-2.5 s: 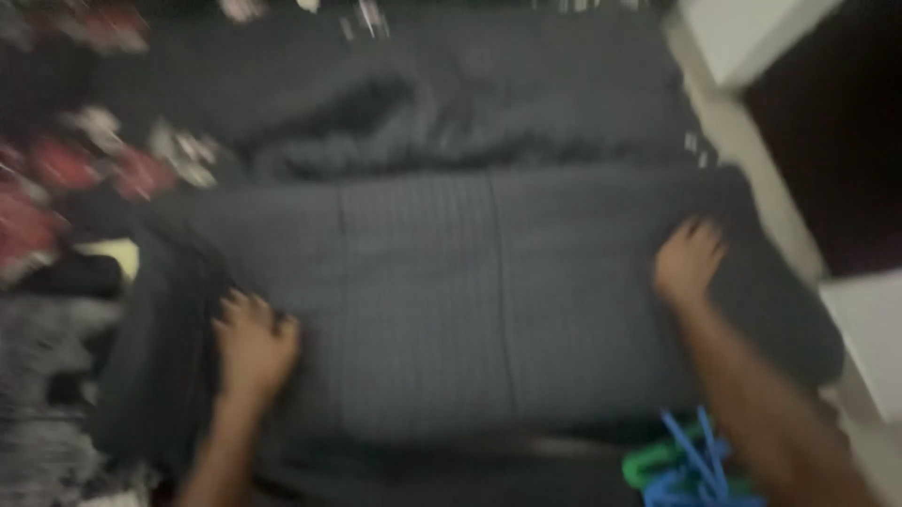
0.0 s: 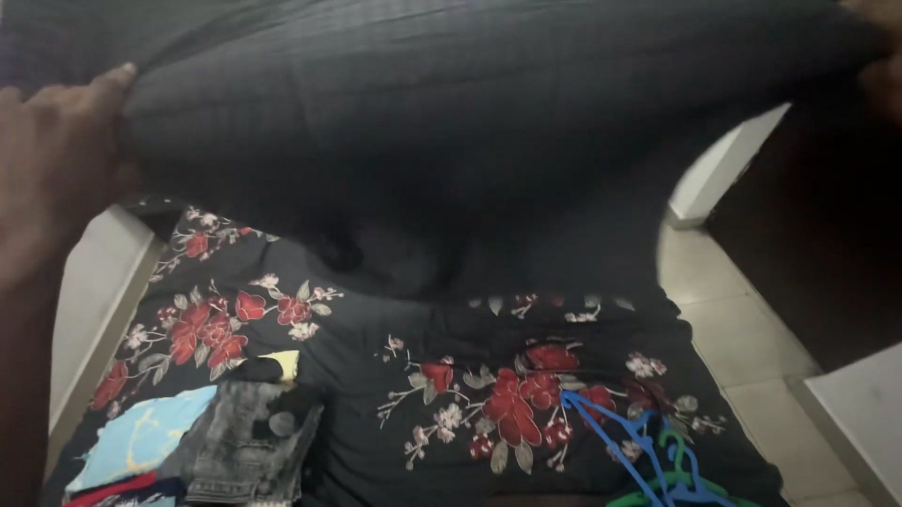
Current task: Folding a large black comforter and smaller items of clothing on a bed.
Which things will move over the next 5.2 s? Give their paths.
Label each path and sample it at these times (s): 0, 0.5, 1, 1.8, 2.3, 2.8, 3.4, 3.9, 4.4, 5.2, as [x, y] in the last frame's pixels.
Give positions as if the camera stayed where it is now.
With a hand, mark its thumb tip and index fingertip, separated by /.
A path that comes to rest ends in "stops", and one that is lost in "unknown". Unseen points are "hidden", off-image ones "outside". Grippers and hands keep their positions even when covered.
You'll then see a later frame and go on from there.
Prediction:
black striped comforter: [465, 134] [520, 375] [517, 402] [475, 319] [482, 306] [488, 309] [474, 282] [477, 284] [443, 257] [474, 263]
left hand: [144, 157]/[122, 79] [230, 494]/[243, 455] unknown

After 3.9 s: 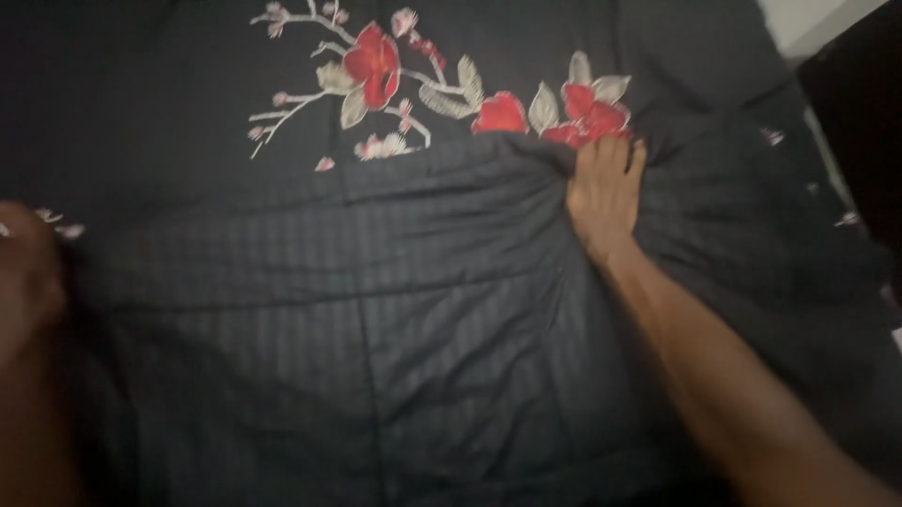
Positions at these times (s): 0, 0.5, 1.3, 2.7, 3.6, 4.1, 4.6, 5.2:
black striped comforter: [451, 345] [393, 319] [451, 312] [438, 301] [502, 311] [487, 293] [501, 293] [500, 293]
right hand: [575, 173]/[591, 143] [574, 179]/[587, 159] [596, 142]/[636, 100] [527, 230]/[579, 199] [695, 176]/[713, 134] [720, 184]/[716, 205] [704, 198]/[756, 170] [653, 203]/[687, 200]

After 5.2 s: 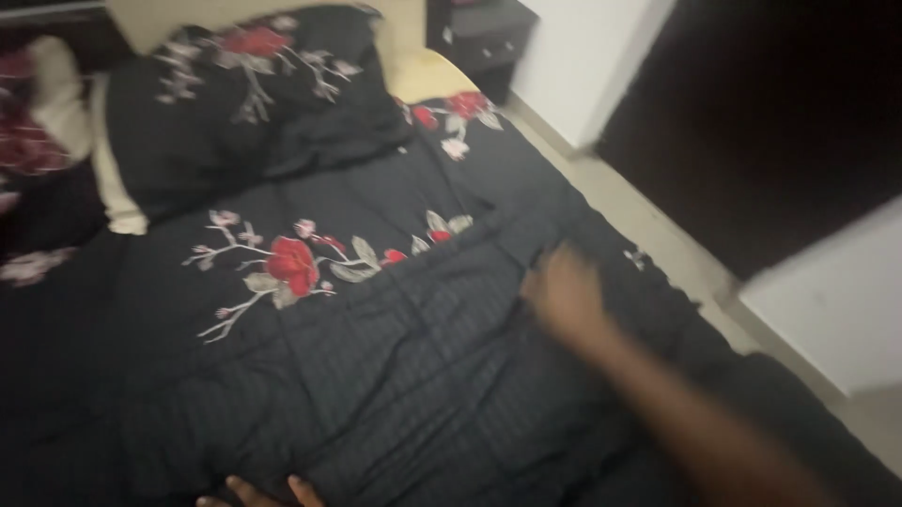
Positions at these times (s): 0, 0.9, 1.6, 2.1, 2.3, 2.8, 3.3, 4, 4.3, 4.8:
black striped comforter: [444, 394] [403, 504] outside outside outside outside outside outside outside outside
left hand: [304, 455]/[248, 455] [296, 469]/[224, 469] outside outside outside outside outside outside outside outside
right hand: [526, 278]/[549, 265] [494, 419]/[518, 376] outside outside outside outside/[842, 478] outside [763, 462]/[795, 412] [747, 457]/[775, 407] [763, 469]/[787, 420]

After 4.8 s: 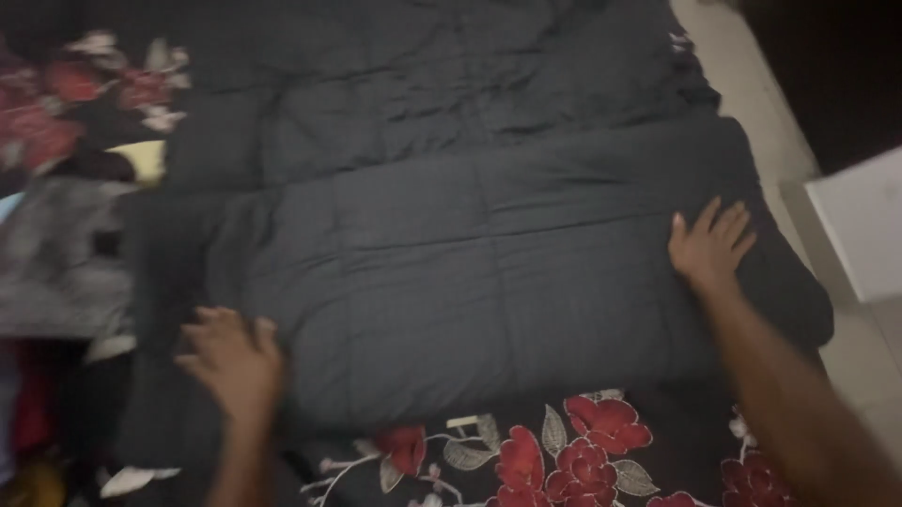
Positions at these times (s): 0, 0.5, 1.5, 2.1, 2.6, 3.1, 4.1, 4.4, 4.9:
black striped comforter: [458, 225] [453, 233] [471, 335] [453, 191] [474, 177] [488, 168] [473, 184] [463, 173] [460, 180]
left hand: [264, 329]/[222, 314] [247, 485]/[220, 424] outside/[60, 503] [80, 114]/[61, 86] [355, 261]/[323, 219] [338, 152]/[299, 118] [330, 147]/[291, 111] [225, 192]/[173, 154] [257, 212]/[209, 175]
right hand: [678, 214]/[723, 198] [628, 412]/[645, 361] [844, 323]/[792, 265] [755, 94]/[754, 67] [581, 237]/[604, 197] [617, 132]/[650, 97] [608, 118]/[645, 88] [633, 120]/[666, 97] [434, 186]/[453, 141]

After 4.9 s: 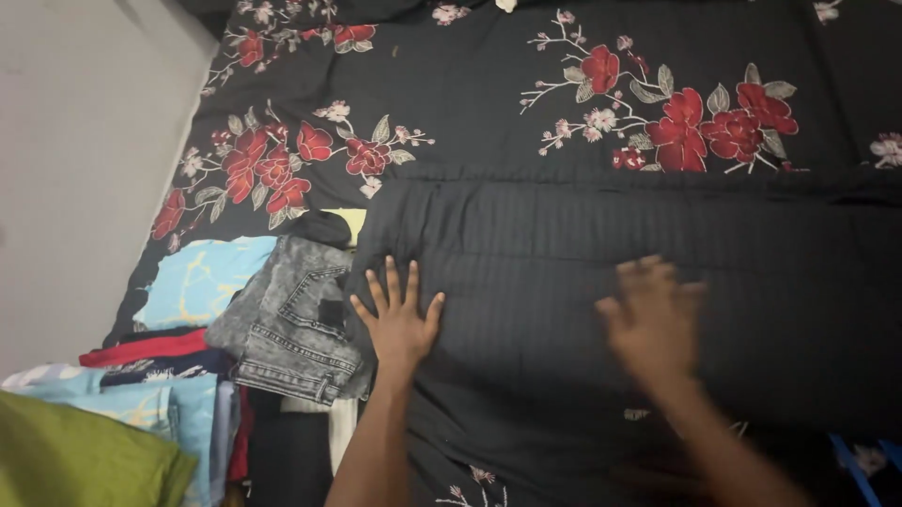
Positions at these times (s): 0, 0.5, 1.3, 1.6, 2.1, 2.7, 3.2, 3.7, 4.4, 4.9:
black striped comforter: [634, 303] [632, 306] [651, 298] [699, 285] [680, 298] [712, 266] [478, 237] [493, 326] [500, 286] [504, 306]
left hand: [439, 296]/[410, 261] [425, 309]/[393, 273] [615, 292]/[586, 246] [603, 291]/[574, 249] [615, 285]/[584, 243] [564, 271]/[567, 250] [443, 415]/[428, 389] [485, 279]/[438, 236] [465, 268]/[418, 234] [479, 257]/[436, 223]
right hand: [604, 302]/[630, 264] [813, 310]/[869, 287] [810, 264]/[881, 234] outside outside outside [511, 306]/[521, 239] [488, 379]/[475, 323] [510, 248]/[549, 192] [517, 251]/[551, 205]

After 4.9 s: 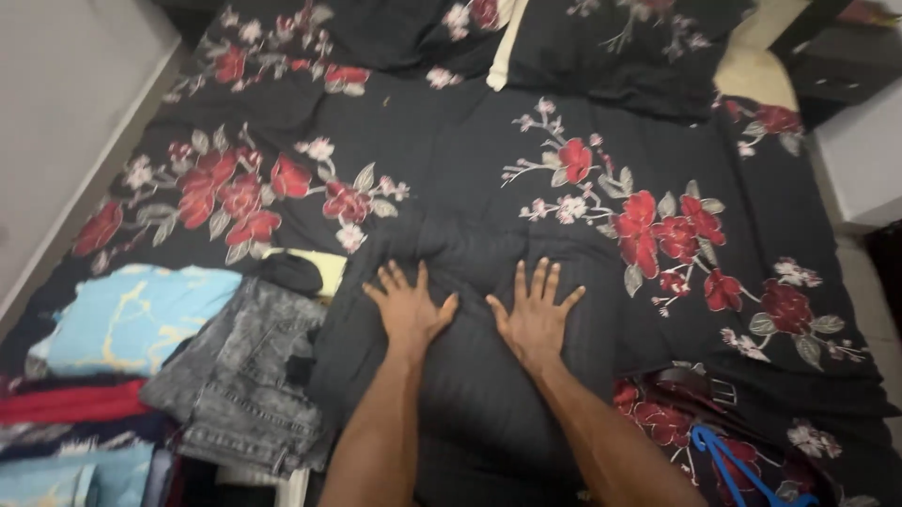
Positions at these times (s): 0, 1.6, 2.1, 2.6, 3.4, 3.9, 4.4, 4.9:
black striped comforter: [472, 345] [447, 289] [474, 413] outside outside outside outside outside
left hand: [454, 298]/[418, 260] [349, 367]/[328, 363] outside outside outside outside outside outside
right hand: [491, 297]/[524, 262] [582, 410]/[556, 414] outside outside outside outside outside outside

